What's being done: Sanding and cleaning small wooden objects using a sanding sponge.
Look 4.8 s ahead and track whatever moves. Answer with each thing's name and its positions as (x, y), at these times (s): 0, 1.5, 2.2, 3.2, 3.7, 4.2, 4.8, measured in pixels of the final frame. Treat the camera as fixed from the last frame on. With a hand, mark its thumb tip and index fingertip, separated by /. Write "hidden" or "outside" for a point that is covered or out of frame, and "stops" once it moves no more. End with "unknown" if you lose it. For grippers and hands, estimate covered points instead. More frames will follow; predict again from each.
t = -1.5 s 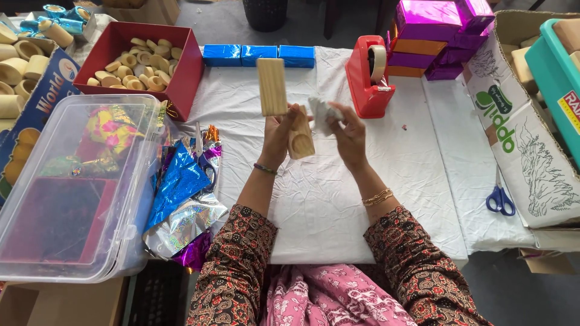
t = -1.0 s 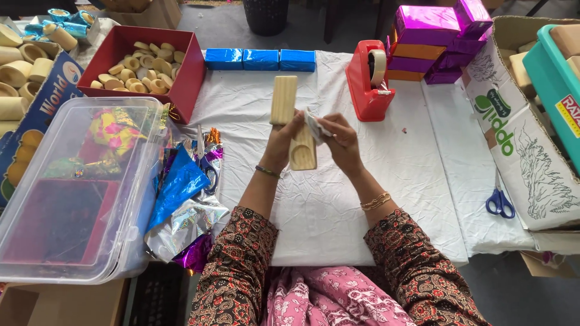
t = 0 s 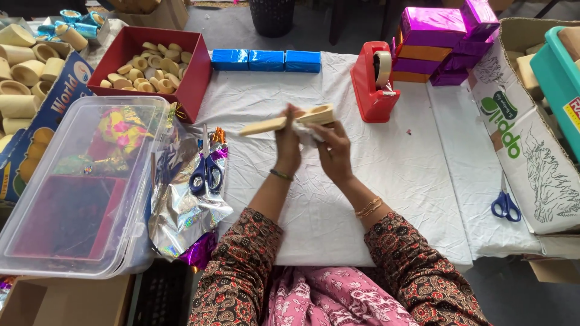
wooden two-well box with swivel lid: (290, 120) (309, 128) (305, 129) (296, 128) (301, 134) stops
grey-white sanding sponge: (306, 134) (344, 115) (319, 132) (335, 124) (335, 123) (324, 130) (329, 129)
left hand: (287, 111)/(298, 113) (315, 119)/(322, 123) (297, 117)/(313, 125) (294, 114)/(307, 124) (305, 122)/(314, 127) (310, 120)/(316, 126) (311, 128)/(318, 131)
right hand: (319, 142)/(307, 126) (342, 118)/(344, 111) (322, 141)/(314, 125) (327, 124)/(334, 115) (336, 122)/(337, 108) (330, 128)/(328, 118) (328, 134)/(325, 125)

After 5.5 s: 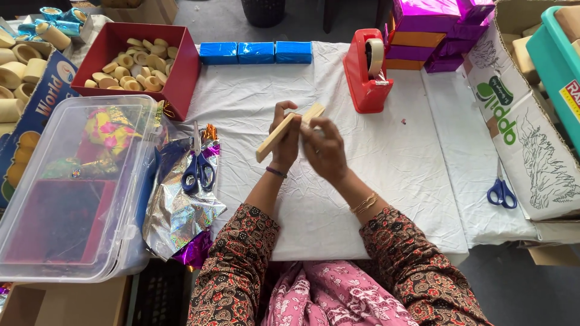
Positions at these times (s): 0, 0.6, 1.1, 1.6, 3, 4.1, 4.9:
wooden two-well box with swivel lid: (290, 129) (294, 131) (290, 129) (291, 128) (282, 121) (265, 109) (318, 155)
grey-white sanding sponge: (311, 129) (327, 121) (334, 111) (335, 116) (302, 128) (302, 129) (318, 134)
left hand: (299, 116)/(294, 109) (302, 119)/(300, 112) (280, 112)/(300, 118) (280, 109)/(307, 108) (287, 109)/(305, 110) (255, 99)/(277, 115) (318, 151)/(323, 134)
right hand: (309, 133)/(307, 125) (325, 122)/(320, 110) (341, 107)/(334, 98) (330, 111)/(326, 113) (303, 136)/(299, 120) (298, 138)/(299, 110) (322, 147)/(312, 138)

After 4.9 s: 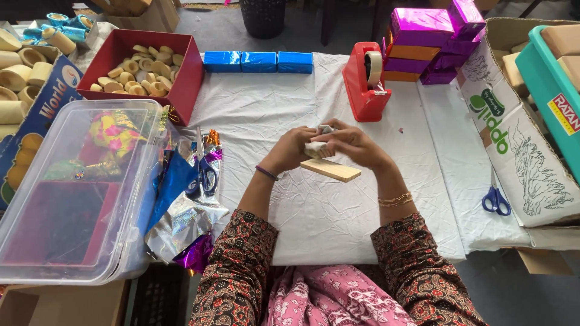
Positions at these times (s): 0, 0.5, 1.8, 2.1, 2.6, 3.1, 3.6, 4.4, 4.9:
wooden two-well box with swivel lid: (319, 159) (317, 162) (313, 136) (315, 136) (314, 137) (316, 137) (315, 136) (316, 135) (315, 126)
grey-white sanding sponge: (320, 139) (324, 144) (338, 131) (345, 125) (325, 136) (345, 122) (340, 130) (348, 133) (358, 118)
left hand: (320, 155)/(324, 138) (317, 158)/(324, 145) (306, 147)/(296, 126) (306, 150)/(297, 126) (306, 150)/(297, 127) (307, 150)/(298, 126) (308, 150)/(298, 126) (308, 148)/(299, 126) (310, 140)/(294, 124)
right hand: (324, 151)/(315, 142) (323, 157)/(320, 150) (337, 127)/(339, 124) (342, 126)/(343, 123) (323, 139)/(321, 133) (339, 124)/(339, 120) (340, 129)/(341, 125) (345, 129)/(346, 127) (354, 115)/(355, 110)

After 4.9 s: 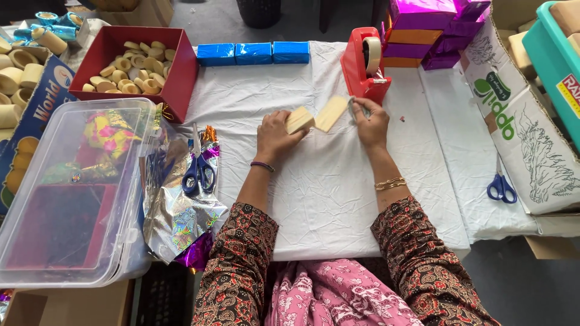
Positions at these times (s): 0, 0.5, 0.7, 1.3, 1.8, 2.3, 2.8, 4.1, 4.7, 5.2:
wooden two-well box with swivel lid: (313, 118) (330, 110) (308, 100) (320, 106) (317, 102) (319, 109) (327, 94) (322, 99) (330, 109) (325, 107)
grey-white sanding sponge: (356, 109) (339, 106) (309, 119) (324, 111) (329, 111) (320, 116) (311, 133) (316, 128) (353, 112) (337, 114)
left hand: (308, 132)/(291, 117) (313, 112)/(320, 118) (291, 107)/(299, 106) (302, 111)/(313, 110) (301, 108)/(306, 103) (303, 110)/(314, 114) (309, 111)/(317, 102) (315, 127)/(314, 101) (322, 135)/(328, 110) (322, 133)/(324, 110)
right hand: (352, 105)/(353, 100) (333, 111)/(331, 101) (319, 123)/(313, 113) (324, 117)/(320, 108) (325, 115)/(324, 114) (322, 122)/(319, 117) (305, 139)/(307, 134) (313, 131)/(312, 124) (336, 111)/(336, 106) (329, 114)/(330, 109)

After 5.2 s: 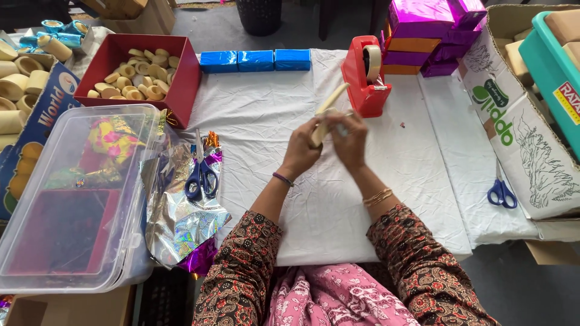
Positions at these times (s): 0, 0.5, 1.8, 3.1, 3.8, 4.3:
wooden two-well box with swivel lid: (324, 114) (339, 114) (328, 117) (289, 113) (310, 126) (293, 120)
grey-white sanding sponge: (335, 121) (353, 113) (372, 103) (328, 125) (334, 124) (319, 139)
left hand: (321, 140)/(324, 117) (315, 141)/(326, 119) (329, 133)/(309, 102) (296, 115)/(308, 102) (310, 120)/(319, 125) (289, 113)/(302, 118)
right hand: (328, 121)/(329, 116) (352, 111)/(351, 109) (366, 102)/(374, 100) (327, 119)/(327, 113) (326, 125)/(325, 120) (312, 142)/(309, 136)

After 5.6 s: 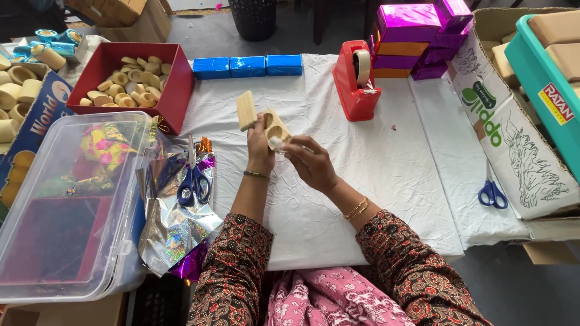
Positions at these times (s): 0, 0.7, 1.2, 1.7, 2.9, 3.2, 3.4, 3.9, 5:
wooden two-well box with swivel lid: (266, 122) (278, 131) (270, 133) (284, 146) (279, 131) (288, 134) (292, 140) (275, 128) (287, 144)
grey-white sanding sponge: (279, 144) (302, 135) (317, 129) hidden (304, 142) (310, 148) (315, 142) (326, 128) (338, 133)
left hand: (257, 115)/(264, 113) (280, 128)/(284, 127) (280, 116)/(279, 116) (306, 137)/(288, 129) (287, 112)/(281, 112) (300, 119)/(294, 114) (312, 135)/(298, 123) (273, 118)/(277, 118) (157, 61)/(146, 54)
right hand: (287, 155)/(284, 145) (304, 140)/(301, 129) (318, 128)/(319, 123) (292, 146)/(289, 144) (300, 141)/(300, 131) (300, 144)/(298, 137) (298, 143)/(294, 140) (329, 122)/(324, 115) (336, 111)/(334, 110)

